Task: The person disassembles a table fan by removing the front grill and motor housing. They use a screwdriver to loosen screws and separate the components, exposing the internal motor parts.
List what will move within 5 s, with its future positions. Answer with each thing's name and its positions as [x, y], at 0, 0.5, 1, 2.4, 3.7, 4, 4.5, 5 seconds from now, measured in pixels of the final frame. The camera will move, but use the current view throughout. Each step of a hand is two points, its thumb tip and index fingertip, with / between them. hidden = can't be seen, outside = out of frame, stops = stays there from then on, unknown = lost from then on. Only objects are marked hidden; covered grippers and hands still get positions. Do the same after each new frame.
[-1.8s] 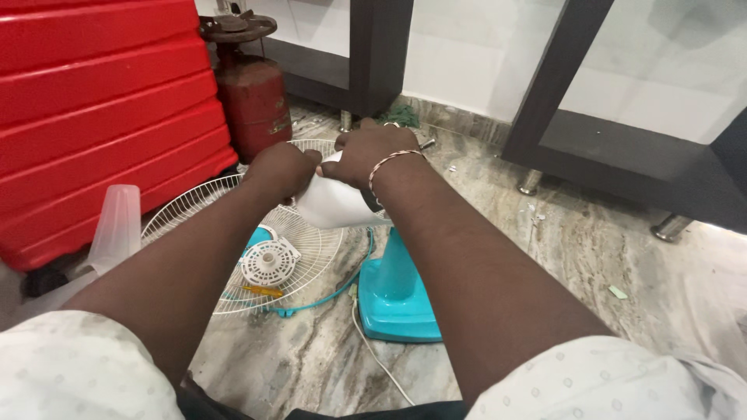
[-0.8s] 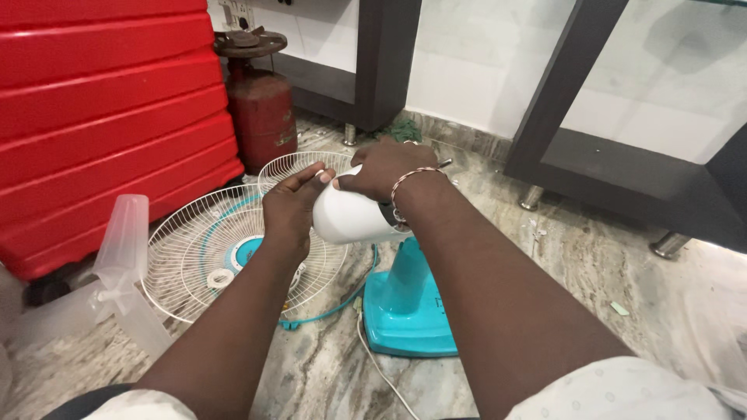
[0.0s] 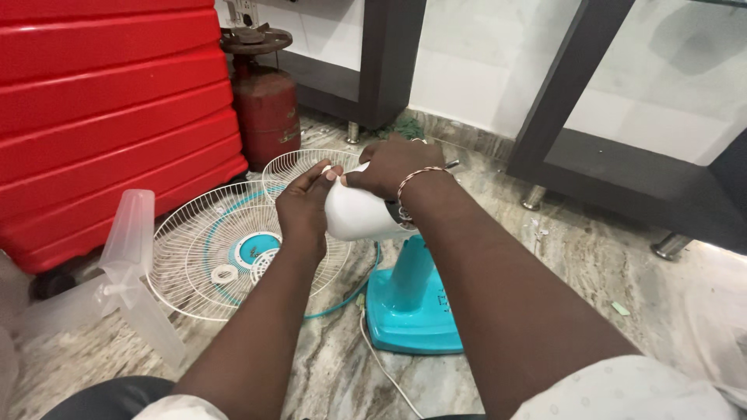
table fan head with white motor housing: [366, 203] [367, 202] [366, 203] [368, 205] [375, 205] [380, 209] stops
left hand: [335, 174]/[330, 163] [334, 174]/[331, 164] [339, 169]/[330, 172] [335, 182]/[338, 171] [336, 177]/[332, 188] [340, 176]/[335, 185] [351, 172]/[346, 188] [344, 193]/[354, 179]
right hand: [339, 183]/[363, 161] [342, 182]/[364, 160] [348, 180]/[366, 160] [347, 184]/[367, 164] [349, 197]/[365, 168] [357, 198]/[377, 174] [356, 174]/[360, 178] [354, 172]/[357, 179]

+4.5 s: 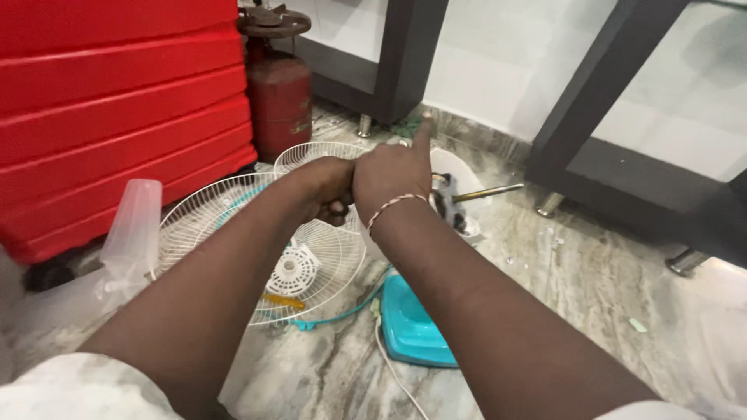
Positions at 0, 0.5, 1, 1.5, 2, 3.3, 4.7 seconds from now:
left hand: [365, 174]/[358, 192] [357, 198]/[367, 182] [380, 208]/[380, 183] [380, 210]/[384, 194] [380, 209]/[383, 191] [382, 210]/[387, 192] [375, 206]/[378, 190]
right hand: [372, 178]/[375, 182] [369, 175]/[372, 183] [357, 196]/[366, 173] [366, 177]/[366, 172] [354, 181]/[362, 172] [367, 187]/[360, 182] [362, 181]/[389, 174]

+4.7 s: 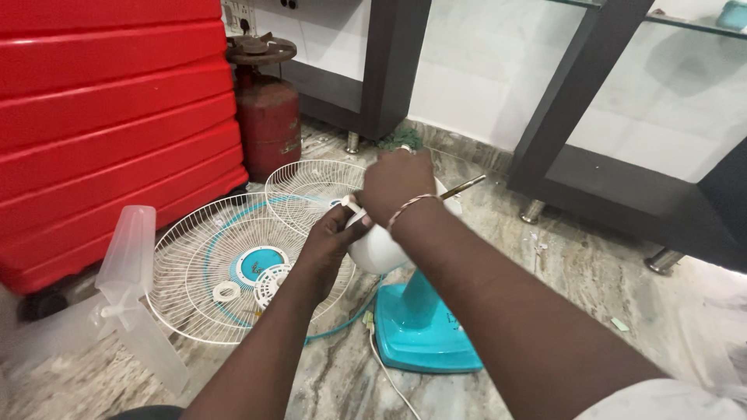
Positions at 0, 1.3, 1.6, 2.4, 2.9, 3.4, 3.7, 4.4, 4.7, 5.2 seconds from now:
left hand: [368, 221]/[370, 205] [356, 194]/[341, 223] [356, 194]/[340, 218] [349, 197]/[351, 186] [358, 188]/[350, 184] [348, 195]/[356, 179] [354, 196]/[357, 184] [357, 193]/[353, 186] [358, 204]/[365, 193] [388, 218]/[380, 205]
right hand: [354, 197]/[379, 189] [369, 198]/[392, 194] [368, 197]/[389, 192] [367, 196]/[387, 189] [369, 193]/[392, 185] [373, 190]/[392, 183] [369, 192]/[391, 187] [374, 192]/[393, 185] [364, 194]/[369, 179] [357, 207]/[363, 194]

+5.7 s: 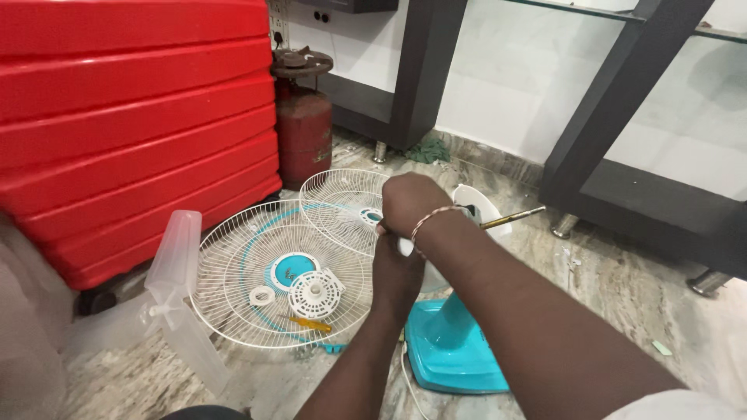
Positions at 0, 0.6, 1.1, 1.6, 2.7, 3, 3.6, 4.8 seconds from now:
left hand: [427, 239]/[408, 217] [436, 241]/[420, 222] [430, 240]/[409, 222] [425, 241]/[405, 223] [399, 228]/[404, 211] [396, 226]/[391, 218] [396, 207]/[379, 209] [391, 206]/[379, 212]
right hand: [387, 214]/[397, 208] [375, 227]/[398, 219] [388, 234]/[386, 232] [390, 229]/[384, 219] [414, 222]/[415, 214] [412, 219]/[407, 216] [409, 209]/[410, 208] [404, 217]/[413, 209]

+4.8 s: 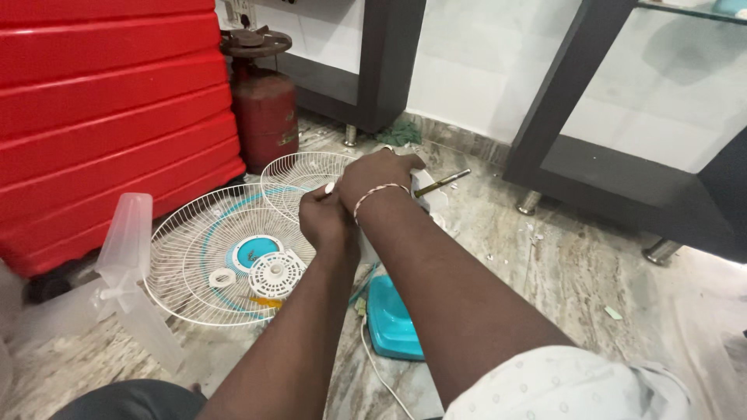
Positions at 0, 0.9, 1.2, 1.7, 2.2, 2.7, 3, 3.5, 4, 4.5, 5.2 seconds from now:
table fan head with white motor housing: [388, 219] [367, 222] [368, 225] [380, 221] [377, 217] [378, 215] [380, 217] [376, 218] [373, 216] [375, 217] [379, 217]
left hand: [343, 183]/[333, 189] [329, 196]/[323, 193] [337, 198]/[324, 196] [341, 195]/[331, 191] [339, 176]/[327, 188] [332, 185]/[332, 178] [339, 182]/[328, 188] [335, 166]/[326, 199] [329, 177]/[340, 166] [339, 172]/[335, 176] [345, 164]/[336, 173]
right hand: [352, 191]/[363, 184] [361, 183]/[355, 182] [357, 188]/[357, 184] [362, 201]/[370, 186] [351, 201]/[377, 181] [350, 209]/[374, 181] [352, 209]/[372, 186] [353, 210]/[375, 189] [340, 200]/[370, 181] stops

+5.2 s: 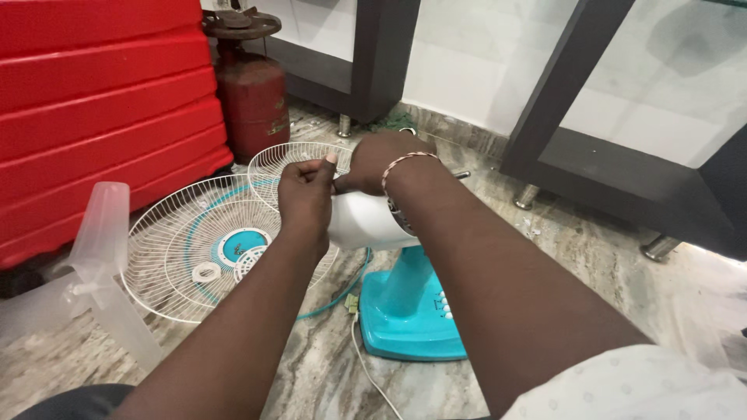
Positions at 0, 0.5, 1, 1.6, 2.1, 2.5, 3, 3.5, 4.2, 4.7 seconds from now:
table fan head with white motor housing: [370, 212] [375, 215] [375, 206] [355, 198] [346, 197] [360, 207] [364, 210] stops
left hand: [334, 156]/[325, 165] [329, 167]/[324, 171] [338, 178]/[331, 190] [314, 189]/[308, 175] [303, 195]/[299, 181] [312, 178]/[320, 175] [318, 182]/[327, 170] [325, 184]/[331, 172] stops
right hand: [332, 192]/[368, 174] [340, 163]/[371, 137] [374, 164]/[424, 144] [374, 208]/[387, 146] [363, 188]/[359, 145] [368, 178]/[372, 154] [370, 180]/[374, 162] [373, 178]/[379, 168] [375, 178]/[378, 169] [371, 170]/[377, 167]

